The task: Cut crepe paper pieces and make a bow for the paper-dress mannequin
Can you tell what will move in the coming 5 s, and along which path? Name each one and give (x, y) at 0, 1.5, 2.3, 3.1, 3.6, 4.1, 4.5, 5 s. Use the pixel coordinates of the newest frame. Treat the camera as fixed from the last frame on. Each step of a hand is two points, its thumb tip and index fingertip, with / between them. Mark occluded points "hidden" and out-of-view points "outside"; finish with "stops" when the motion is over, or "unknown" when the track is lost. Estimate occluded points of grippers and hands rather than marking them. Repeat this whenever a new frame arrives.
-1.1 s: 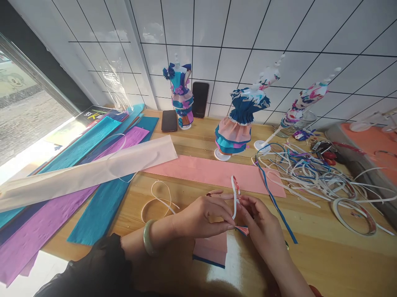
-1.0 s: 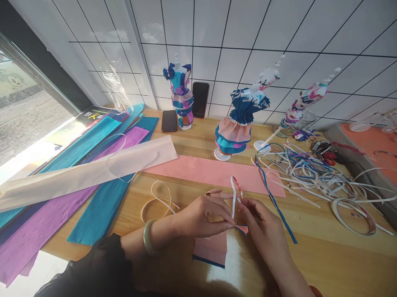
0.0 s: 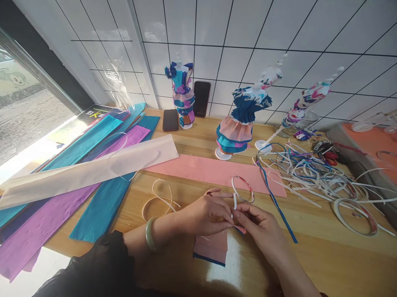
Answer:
small folded pink-and-blue crepe bow piece: (240, 229) (223, 189) (226, 195) (229, 197) (229, 197) (231, 198) (231, 199) (227, 195)
thin roll of double-sided tape: (243, 190) (233, 194) stops
left hand: (236, 226)/(236, 232) (224, 192)/(221, 197) (230, 199)/(222, 200) stops
right hand: (234, 211)/(231, 215) (235, 210)/(231, 200) (233, 212)/(226, 207) (238, 205)/(232, 205) (238, 202)/(232, 200) (231, 208)/(227, 207) (233, 206)/(228, 203) (232, 207)/(229, 207)

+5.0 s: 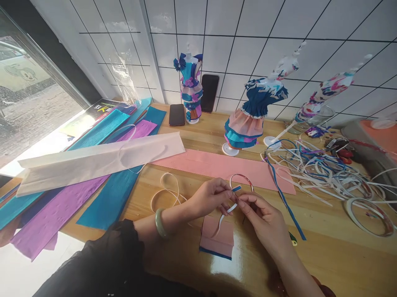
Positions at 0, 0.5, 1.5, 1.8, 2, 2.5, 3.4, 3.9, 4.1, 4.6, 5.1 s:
small folded pink-and-blue crepe bow piece: (236, 190) (235, 190) (243, 198) (243, 200) (244, 202) (244, 202) (238, 205) (240, 208) (240, 207) stops
left hand: (238, 193)/(232, 195) (237, 193)/(231, 195) (234, 201)/(236, 205) (234, 202)/(236, 205) (236, 203)/(238, 205) (236, 204)/(237, 205) (240, 211)/(236, 208) (232, 204)/(232, 210) (234, 203)/(232, 209) (237, 199)/(237, 199) (238, 210)/(248, 204)
right hand: (240, 202)/(236, 202) (240, 203)/(236, 204) (239, 204)/(240, 189) (238, 204)/(238, 193) (239, 206)/(238, 196) (239, 207)/(237, 202) (238, 207)/(237, 209) (235, 210)/(232, 206) (235, 209)/(233, 208) (239, 207)/(237, 206) (241, 206)/(239, 208)

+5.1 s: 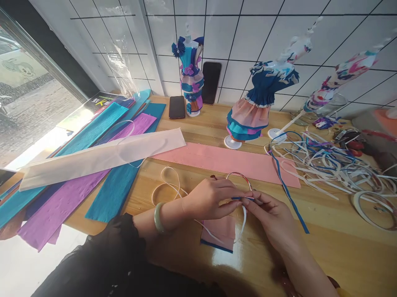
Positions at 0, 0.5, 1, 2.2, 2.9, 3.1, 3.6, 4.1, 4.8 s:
left hand: (240, 204)/(250, 197) (237, 201)/(252, 195) (239, 202)/(244, 198) (235, 197)/(242, 194) (235, 197)/(236, 197) (234, 197)/(235, 198) (236, 198)/(234, 197) (238, 198)/(236, 196) (237, 197)/(237, 196)
right hand: (243, 200)/(241, 202) (244, 200)/(239, 196) (245, 200)/(242, 200) (244, 200)/(240, 193) (243, 198)/(245, 185) stops

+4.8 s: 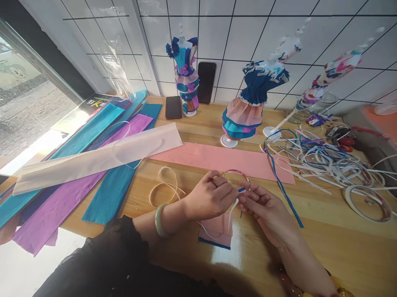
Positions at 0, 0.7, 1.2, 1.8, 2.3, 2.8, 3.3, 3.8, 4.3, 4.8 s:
small folded pink-and-blue crepe bow piece: (242, 190) (241, 189) (242, 188) (244, 188) (243, 191) (240, 187) (242, 191) (242, 191) (238, 188) (236, 183)
left hand: (233, 195)/(234, 194) (234, 194)/(242, 195) (235, 194)/(243, 194) (242, 192)/(245, 197) (240, 191)/(241, 200) (232, 180)/(236, 185) (235, 192)/(237, 195) (237, 193)/(238, 195) (235, 187)/(234, 192) (234, 184)/(232, 188)
right hand: (241, 197)/(241, 184) (240, 194)/(244, 181) (241, 194)/(244, 179) (241, 194)/(237, 186) (241, 192)/(239, 191) (243, 191)/(240, 189) (239, 192)/(236, 192) (238, 193)/(236, 187) (238, 194)/(238, 181) (240, 191)/(240, 194)

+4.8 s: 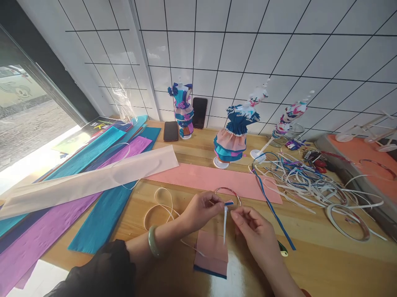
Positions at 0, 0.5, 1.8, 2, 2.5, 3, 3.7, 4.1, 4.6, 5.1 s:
small folded pink-and-blue crepe bow piece: (228, 203) (225, 198) (232, 208) (231, 210) (228, 216) (227, 222) (233, 213) stops
left hand: (226, 204)/(225, 209) (223, 198)/(224, 204) (228, 208)/(227, 215) (227, 209)/(226, 215) (227, 214)/(224, 220) (224, 223)/(220, 228) (228, 217)/(232, 213) (226, 214)/(229, 221) (226, 214)/(228, 222) (230, 216)/(230, 221)
right hand: (232, 212)/(233, 214) (221, 220)/(221, 227) (229, 214)/(223, 211) (229, 216)/(224, 211) (227, 220)/(223, 213) (225, 224)/(223, 224) (231, 216)/(229, 217) (229, 215)/(228, 214) (230, 217)/(226, 211) (230, 214)/(229, 217)

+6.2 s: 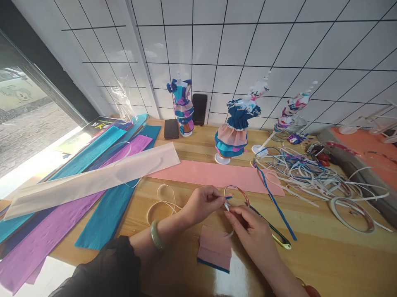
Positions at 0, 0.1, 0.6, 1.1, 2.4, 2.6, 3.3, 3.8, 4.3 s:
small folded pink-and-blue crepe bow piece: (228, 198) (225, 193) (219, 188) (221, 188) (223, 197) (223, 197) (224, 196) (219, 189) (219, 188)
black-and-yellow thread snips: (273, 230) (273, 230) (259, 218) (279, 228) (229, 199) (230, 200) (231, 199) (240, 213) (243, 220)
left hand: (227, 198)/(224, 203) (226, 195)/(223, 201) (220, 188)/(217, 195) (218, 189)/(220, 196) (221, 197)/(220, 201) (221, 196)/(220, 201) (222, 196)/(221, 201) (219, 189)/(217, 195) (220, 188)/(218, 194)
right hand: (230, 215)/(227, 216) (227, 217)/(223, 221) (260, 223)/(258, 218) (290, 229)/(279, 224) (237, 198)/(242, 208) (237, 197)/(241, 207) (237, 199)/(238, 208) (245, 214)/(242, 216) (250, 226)/(243, 215)

